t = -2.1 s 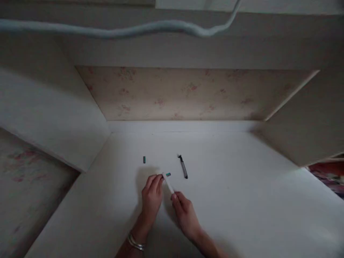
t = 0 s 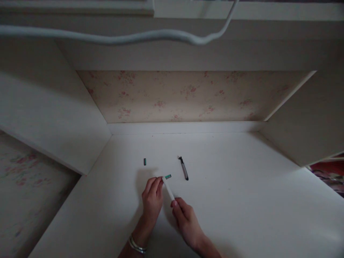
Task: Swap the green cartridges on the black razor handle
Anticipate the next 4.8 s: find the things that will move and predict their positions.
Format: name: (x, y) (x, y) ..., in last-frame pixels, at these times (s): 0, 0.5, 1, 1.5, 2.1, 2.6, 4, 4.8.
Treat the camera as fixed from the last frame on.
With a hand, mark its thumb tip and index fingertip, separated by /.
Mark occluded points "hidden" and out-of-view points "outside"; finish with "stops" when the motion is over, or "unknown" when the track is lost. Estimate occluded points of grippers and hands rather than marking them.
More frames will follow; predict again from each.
white toothbrush: (172, 197) (173, 195) (172, 196) (181, 194) (175, 198) (173, 199) (224, 169) (227, 168)
right hand: (174, 200)/(173, 209) (175, 199)/(173, 209) (175, 200)/(173, 209) (183, 199)/(180, 207) (178, 203)/(175, 212) (176, 204)/(175, 213) (225, 172)/(224, 168) (229, 170)/(229, 168)

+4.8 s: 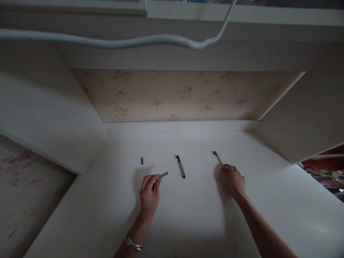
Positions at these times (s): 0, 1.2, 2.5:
green razor cartridge: (164, 175) (171, 180) (228, 162)
left hand: (159, 179)/(160, 176) (165, 183)/(167, 180) (166, 183)/(167, 177)
right hand: (224, 168)/(224, 165) (176, 185)/(173, 179) (230, 164)/(230, 165)

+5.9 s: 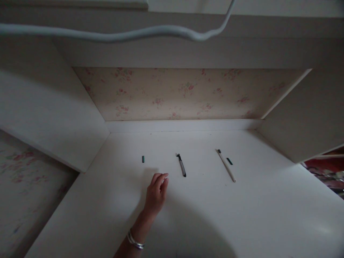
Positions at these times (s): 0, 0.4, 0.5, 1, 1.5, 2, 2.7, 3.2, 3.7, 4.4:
green razor cartridge: (143, 159) (143, 159) (143, 159) (143, 159) (144, 160) (161, 164) (165, 171) (165, 174) (167, 175) (169, 177)
black razor handle: (182, 166) (182, 166) (182, 166) (183, 164) (181, 163) (184, 172) (176, 188) (173, 188) (173, 188) (175, 185)
left hand: (166, 180)/(168, 176) (162, 178)/(164, 173) (156, 173)/(158, 169) (144, 163)/(144, 156) (147, 163)/(145, 159) (159, 168)/(163, 167) (162, 176)/(168, 173) (161, 179)/(166, 174) (162, 181)/(167, 174) (165, 183)/(170, 174)

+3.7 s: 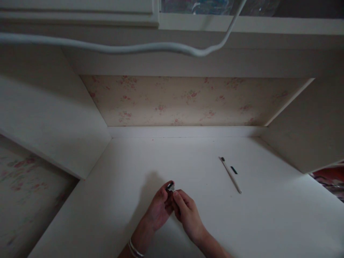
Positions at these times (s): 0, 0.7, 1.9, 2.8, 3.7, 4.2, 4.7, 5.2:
green razor cartridge: (170, 186) (172, 188) (174, 191) (172, 198) stops
black razor handle: (177, 201) (179, 198) (181, 197) (180, 204) stops
left hand: (165, 191)/(169, 184) (168, 194)/(172, 184) (170, 198)/(173, 185) (167, 209)/(173, 193) (172, 210)/(176, 198) (171, 207)/(177, 196) (168, 206)/(176, 195) (169, 206)/(176, 195)
right hand: (174, 191)/(174, 205) (177, 194)/(175, 206) (178, 195)/(177, 210) (177, 199)/(178, 215) (177, 202)/(181, 218) (180, 204)/(185, 218) (178, 200)/(175, 215) (178, 201)/(176, 217)

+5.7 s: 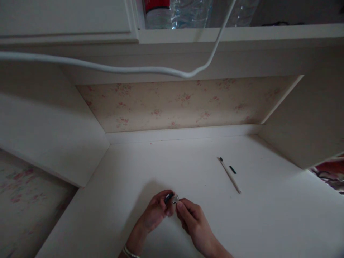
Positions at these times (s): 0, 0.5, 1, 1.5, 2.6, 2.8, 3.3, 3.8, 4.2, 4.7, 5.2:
green razor cartridge: (169, 198) (169, 197) (169, 197) (168, 195) (169, 194) (169, 195) (169, 195) (172, 199) (174, 202) (176, 203) (177, 205)
black razor handle: (179, 205) (176, 207) (176, 207) (177, 208) (179, 216) (179, 216) (179, 214) (178, 206) (180, 207) stops
left hand: (163, 202)/(172, 193) (163, 201)/(172, 192) (164, 203)/(171, 190) (164, 200)/(171, 190) (166, 200)/(172, 190) (167, 200)/(172, 190) (168, 201)/(173, 190) (170, 207)/(176, 199) (178, 211)/(179, 205) (180, 207)/(182, 202) (182, 216)/(182, 208)
right hand: (178, 201)/(174, 217) (175, 202)/(173, 217) (174, 202)/(171, 216) (177, 201)/(173, 214) (176, 200)/(174, 216) (176, 200)/(175, 215) (176, 200)/(176, 213) (176, 201)/(173, 216) (178, 202)/(179, 218) (181, 204)/(184, 220) (180, 207)/(183, 220)

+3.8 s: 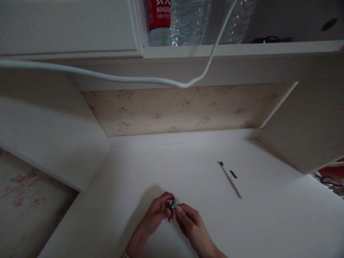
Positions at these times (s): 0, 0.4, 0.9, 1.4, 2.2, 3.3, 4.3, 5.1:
green razor cartridge: (172, 204) (174, 206) (177, 207) (178, 209) (179, 213) (178, 197) (185, 189) (216, 165)
black razor handle: (179, 211) (181, 211) (182, 209) (182, 210) (193, 224) (185, 217) (194, 200) (223, 176)
left hand: (170, 212)/(176, 204) (178, 215)/(179, 210) (180, 212)/(183, 207) (183, 220)/(183, 213) (181, 226)/(185, 219) (175, 202)/(175, 195) (176, 201)/(177, 195) (178, 201)/(179, 198)
right hand: (177, 206)/(174, 221) (178, 206)/(179, 223) (181, 208)/(184, 225) (181, 211)/(183, 225) (184, 209)/(183, 225) (183, 204)/(175, 208) (191, 199)/(190, 195) (220, 176)/(222, 175)

